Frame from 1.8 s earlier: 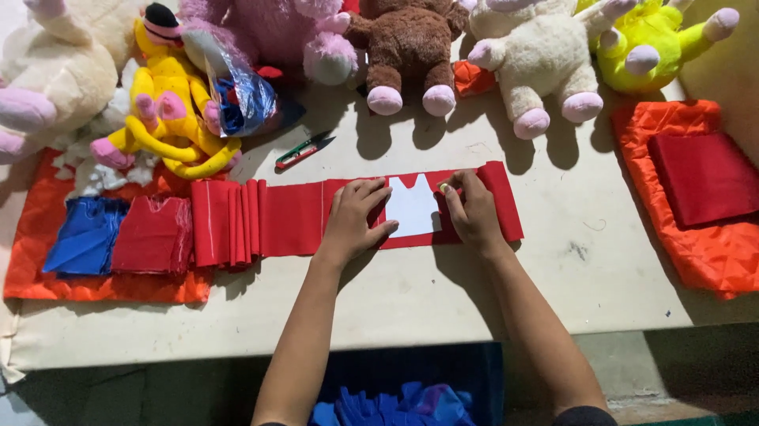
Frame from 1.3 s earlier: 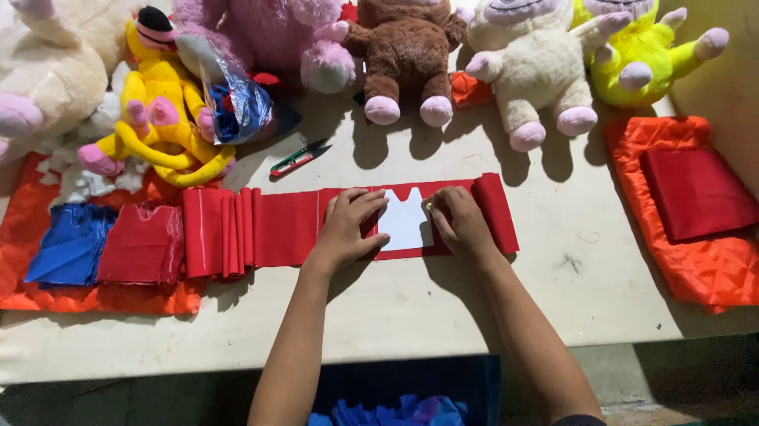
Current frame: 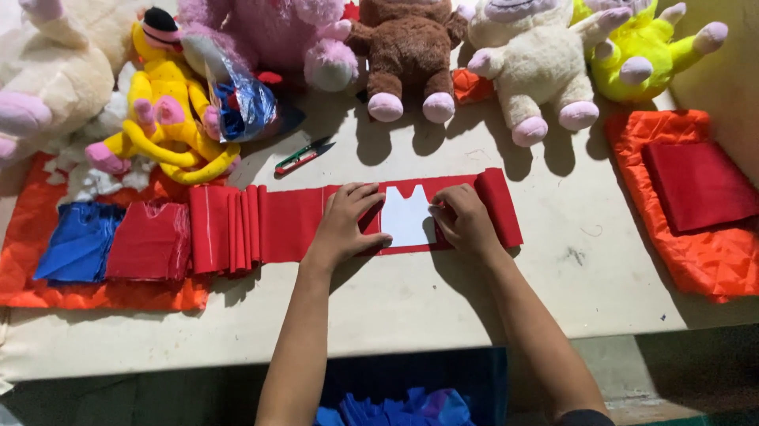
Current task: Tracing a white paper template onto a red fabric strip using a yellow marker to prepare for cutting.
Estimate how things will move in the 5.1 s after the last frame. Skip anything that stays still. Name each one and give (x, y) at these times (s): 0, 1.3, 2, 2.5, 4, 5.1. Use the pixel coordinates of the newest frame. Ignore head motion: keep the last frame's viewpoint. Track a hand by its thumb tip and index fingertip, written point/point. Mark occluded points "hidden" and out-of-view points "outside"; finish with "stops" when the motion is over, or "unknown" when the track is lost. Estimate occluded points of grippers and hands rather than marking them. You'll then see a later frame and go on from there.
left hand: (392, 241)/(384, 198) (391, 238)/(385, 202) (389, 238)/(389, 208) (390, 238)/(390, 210) (423, 234)/(417, 206) (422, 235)/(417, 203)

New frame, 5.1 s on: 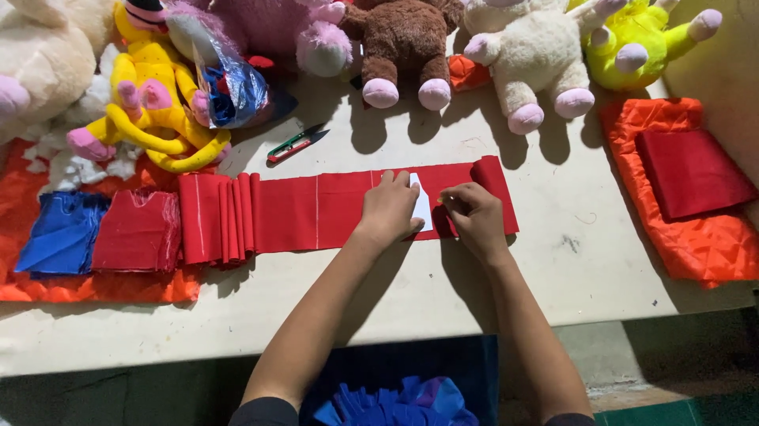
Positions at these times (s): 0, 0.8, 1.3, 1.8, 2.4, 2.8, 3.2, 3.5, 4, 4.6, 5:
small yellow chalk marker: (440, 199) (432, 209) (434, 209) (437, 202) (433, 195) (434, 140) (437, 187) (431, 193) (435, 233) (483, 196) (467, 212)
left hand: (419, 224)/(413, 192) (419, 223)/(414, 191) (420, 224)/(416, 190) (421, 224)/(415, 190) (419, 224)/(415, 190) (420, 224)/(415, 190) (420, 223)/(414, 189) (419, 223)/(414, 189) (419, 225)/(414, 191) (391, 194)/(372, 170) (342, 189)/(323, 168)
right hand: (446, 199)/(441, 192) (434, 208)/(439, 213) (436, 217)/(437, 214) (437, 206)/(438, 206) (434, 201)/(435, 202) (434, 144)/(435, 144) (439, 193)/(439, 185) (434, 196)/(433, 194) (434, 237)/(438, 240) (490, 198)/(490, 193) (468, 212)/(471, 213)

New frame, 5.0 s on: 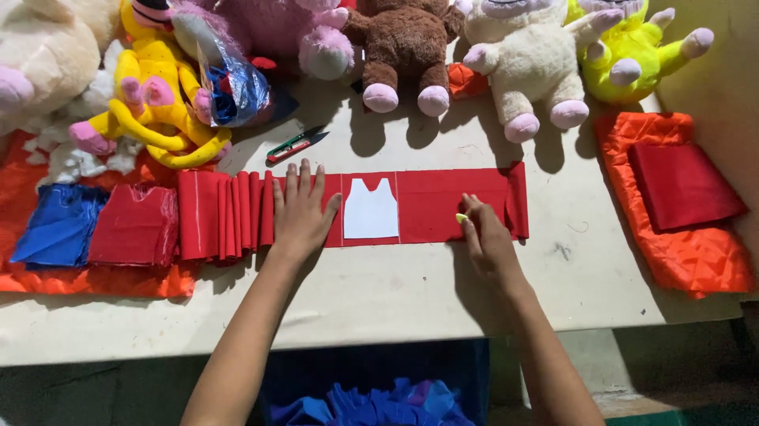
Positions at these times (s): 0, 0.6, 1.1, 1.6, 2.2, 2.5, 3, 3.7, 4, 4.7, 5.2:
white paper vest template: (370, 209) (370, 209) (381, 210) (408, 203) (411, 207) stops
small yellow chalk marker: (461, 219) (505, 213) (455, 164) (434, 181) (423, 193) (425, 193) (427, 192) (439, 181) (434, 188) stops
left hand: (340, 192)/(321, 171) (318, 196)/(297, 171) (405, 248)/(392, 217) (386, 202)/(386, 180) (388, 216)/(382, 188) (389, 217)/(384, 188) (390, 218)/(383, 188) (390, 217)/(382, 189) (391, 221)/(384, 188) stops
right hand: (463, 219)/(466, 220) (509, 213)/(509, 214) (458, 166)/(459, 163) (441, 183)/(439, 180) (427, 197)/(427, 188) (430, 196)/(430, 191) (431, 193)/(432, 190) (444, 184)/(444, 182) (438, 188)/(440, 183) stops

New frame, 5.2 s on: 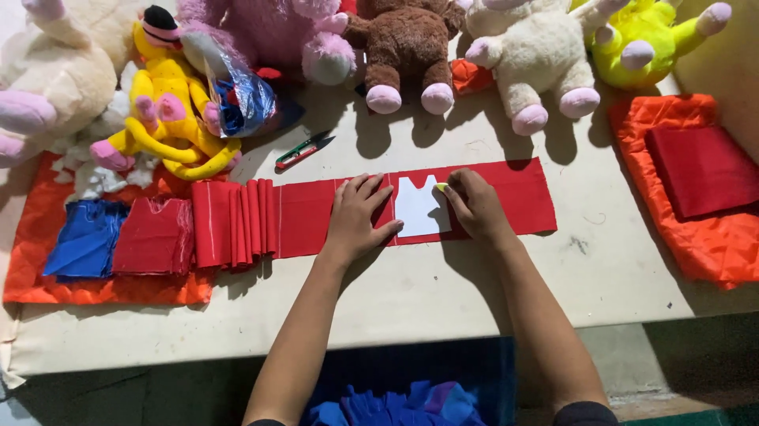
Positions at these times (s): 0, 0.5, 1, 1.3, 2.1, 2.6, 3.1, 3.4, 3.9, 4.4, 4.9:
small yellow chalk marker: (441, 186) (454, 175) (468, 170) (463, 174) (451, 209) (452, 208) (454, 203) (452, 207) (447, 191) (454, 157) (448, 194)
left hand: (400, 223)/(392, 189) (398, 214)/(388, 188) (436, 217)/(436, 193) (432, 228)/(433, 201) (432, 226)/(431, 201) (432, 226)/(433, 198) stops
right hand: (446, 185)/(449, 183) (459, 175)/(458, 174) (471, 174)/(473, 170) (467, 177)/(467, 172) (453, 211)/(455, 210) (453, 211)/(456, 213) (453, 207)/(463, 217) (452, 210)/(458, 220) (450, 194)/(456, 203) (457, 161)/(458, 166) (450, 199)/(452, 204)

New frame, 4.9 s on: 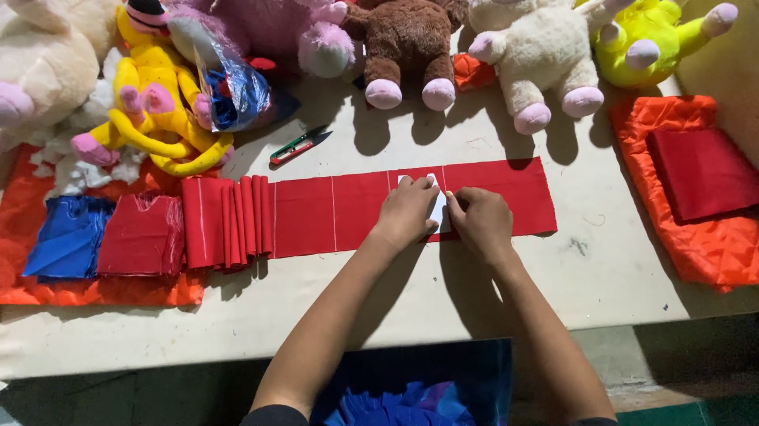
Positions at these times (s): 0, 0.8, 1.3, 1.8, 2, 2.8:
white paper vest template: (431, 205) (431, 205) (415, 201) (443, 193) stops
small yellow chalk marker: (448, 194) (482, 251) (415, 230) (441, 223) (444, 225) (446, 230)
left hand: (433, 226)/(436, 194) (433, 227)/(436, 198) (362, 184)/(332, 158) (358, 189)/(343, 158) (417, 195)/(405, 162) (429, 209)/(413, 168)
right hand: (451, 200)/(452, 204) (486, 255)/(486, 266) (416, 233)/(422, 227) (442, 230)/(446, 223) (443, 228)/(448, 222) (446, 231)/(452, 230)

